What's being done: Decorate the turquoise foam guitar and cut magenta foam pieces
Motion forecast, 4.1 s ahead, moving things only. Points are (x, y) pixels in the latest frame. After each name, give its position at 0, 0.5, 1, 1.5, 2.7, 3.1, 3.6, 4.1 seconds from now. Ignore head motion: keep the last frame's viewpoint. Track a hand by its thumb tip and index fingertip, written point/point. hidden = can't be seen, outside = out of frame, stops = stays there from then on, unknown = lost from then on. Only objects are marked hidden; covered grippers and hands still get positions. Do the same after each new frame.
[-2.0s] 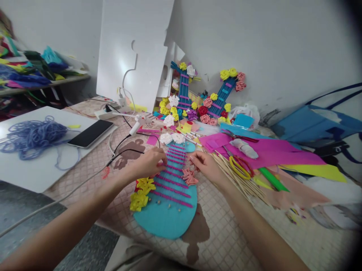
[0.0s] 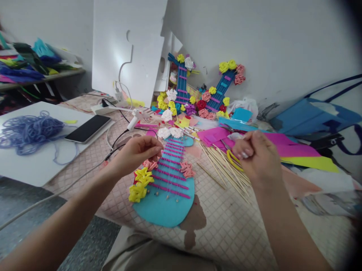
left hand: (164, 150)/(162, 151) (171, 168)/(173, 167) (171, 159)/(167, 160) (182, 180)/(180, 189) (193, 180)/(192, 189) (176, 188)/(167, 204) (165, 220)/(159, 223) (132, 179)/(132, 182)
right hand: (246, 133)/(240, 143) (187, 162)/(186, 167) (194, 164)/(193, 170) (188, 178)/(182, 178) (192, 178)/(183, 177) (207, 163)/(209, 178) (142, 126)/(145, 130) (127, 115)/(132, 118)

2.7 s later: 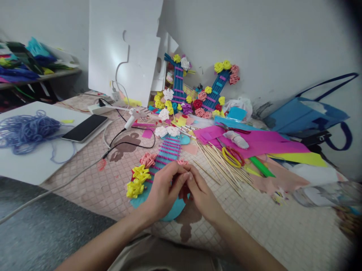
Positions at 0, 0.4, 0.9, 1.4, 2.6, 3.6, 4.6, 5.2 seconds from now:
white hot glue gun with black cord: (131, 118) (131, 118) (131, 118) (131, 115) outside (197, 135) (193, 135) (194, 136)
left hand: (187, 174)/(186, 183) (172, 183)/(163, 198) (161, 213)/(155, 216) (129, 175)/(130, 178) (157, 133)/(164, 128) (143, 151)/(147, 148) stops
right hand: (187, 173)/(178, 173) (201, 158)/(203, 172) (139, 124)/(142, 129) (124, 114)/(129, 117) outside (194, 143)/(196, 146) (190, 142)/(191, 143) (191, 143)/(194, 146)

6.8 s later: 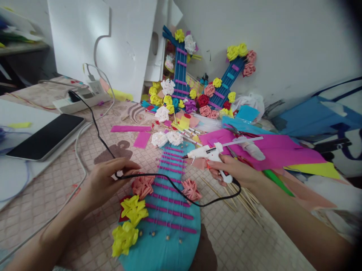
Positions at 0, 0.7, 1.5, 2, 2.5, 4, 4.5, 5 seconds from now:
white hot glue gun with black cord: (210, 154) (211, 160) (210, 164) (210, 164) (211, 166) (212, 232) (210, 230) (204, 210)
left hand: (131, 174)/(137, 170) (136, 184)/(139, 178) (132, 182)/(137, 178) (132, 182)/(137, 179) (132, 183)/(137, 180) (114, 246)/(117, 246) (114, 250)/(122, 245) (113, 252)/(116, 249)
right hand: (205, 163)/(213, 167) (209, 170)/(213, 172) (206, 175)/(214, 183) (207, 175)/(211, 179) (207, 177)/(212, 180) (203, 253)/(212, 269) (202, 254)/(212, 265) (196, 236)/(208, 242)

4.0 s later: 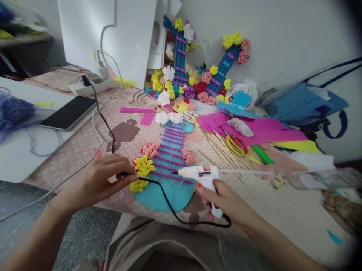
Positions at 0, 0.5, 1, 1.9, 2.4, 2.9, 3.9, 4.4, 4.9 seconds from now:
white hot glue gun with black cord: (204, 176) (202, 174) (197, 159) (177, 152) (207, 140) (229, 133) (142, 87) (137, 98) (132, 100)
left hand: (133, 176)/(135, 177) (133, 179)/(138, 178) (132, 180)/(134, 180) (128, 181)/(130, 182) (127, 182)/(128, 184) (115, 186)/(112, 186) (42, 109)/(46, 109) (134, 119)/(128, 116) (133, 116)/(128, 116)
right hand: (197, 187)/(203, 200) (196, 186)/(203, 196) (191, 174)/(200, 179) (171, 165)/(179, 166) (202, 150)/(209, 167) (226, 139)/(230, 158) (128, 90)/(132, 95) (128, 101)/(135, 103) unknown

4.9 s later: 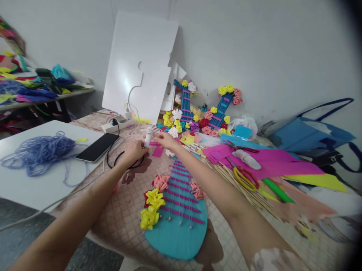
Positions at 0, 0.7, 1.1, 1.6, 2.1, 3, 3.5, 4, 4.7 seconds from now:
white hot glue gun with black cord: (149, 135) (149, 135) (151, 134) (161, 140) (158, 136) (149, 132) stops
left hand: (148, 149)/(144, 148) (151, 144)/(144, 143) (152, 144)/(145, 141) (158, 149)/(154, 145) (154, 142)/(150, 144) (150, 141)/(146, 141) (151, 140)/(146, 140) (152, 141)/(148, 141) (150, 141)/(145, 136)

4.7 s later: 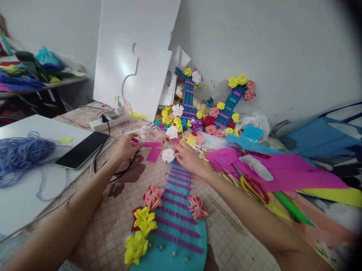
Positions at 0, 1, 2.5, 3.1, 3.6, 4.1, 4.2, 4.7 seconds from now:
turquoise foam guitar with flowers: (174, 218) (174, 218) (172, 216) (180, 196) (184, 166) (185, 149) (184, 146) (184, 144)
left hand: (144, 143)/(139, 136) (137, 141)/(132, 138) (170, 172)/(167, 170) (176, 156)/(173, 154) (168, 146)/(166, 145) (166, 147)/(163, 143) stops
right hand: (179, 154)/(174, 155) (206, 144)/(204, 145) (200, 164)/(201, 161) (203, 149)/(205, 146) (204, 129)/(206, 129) unknown

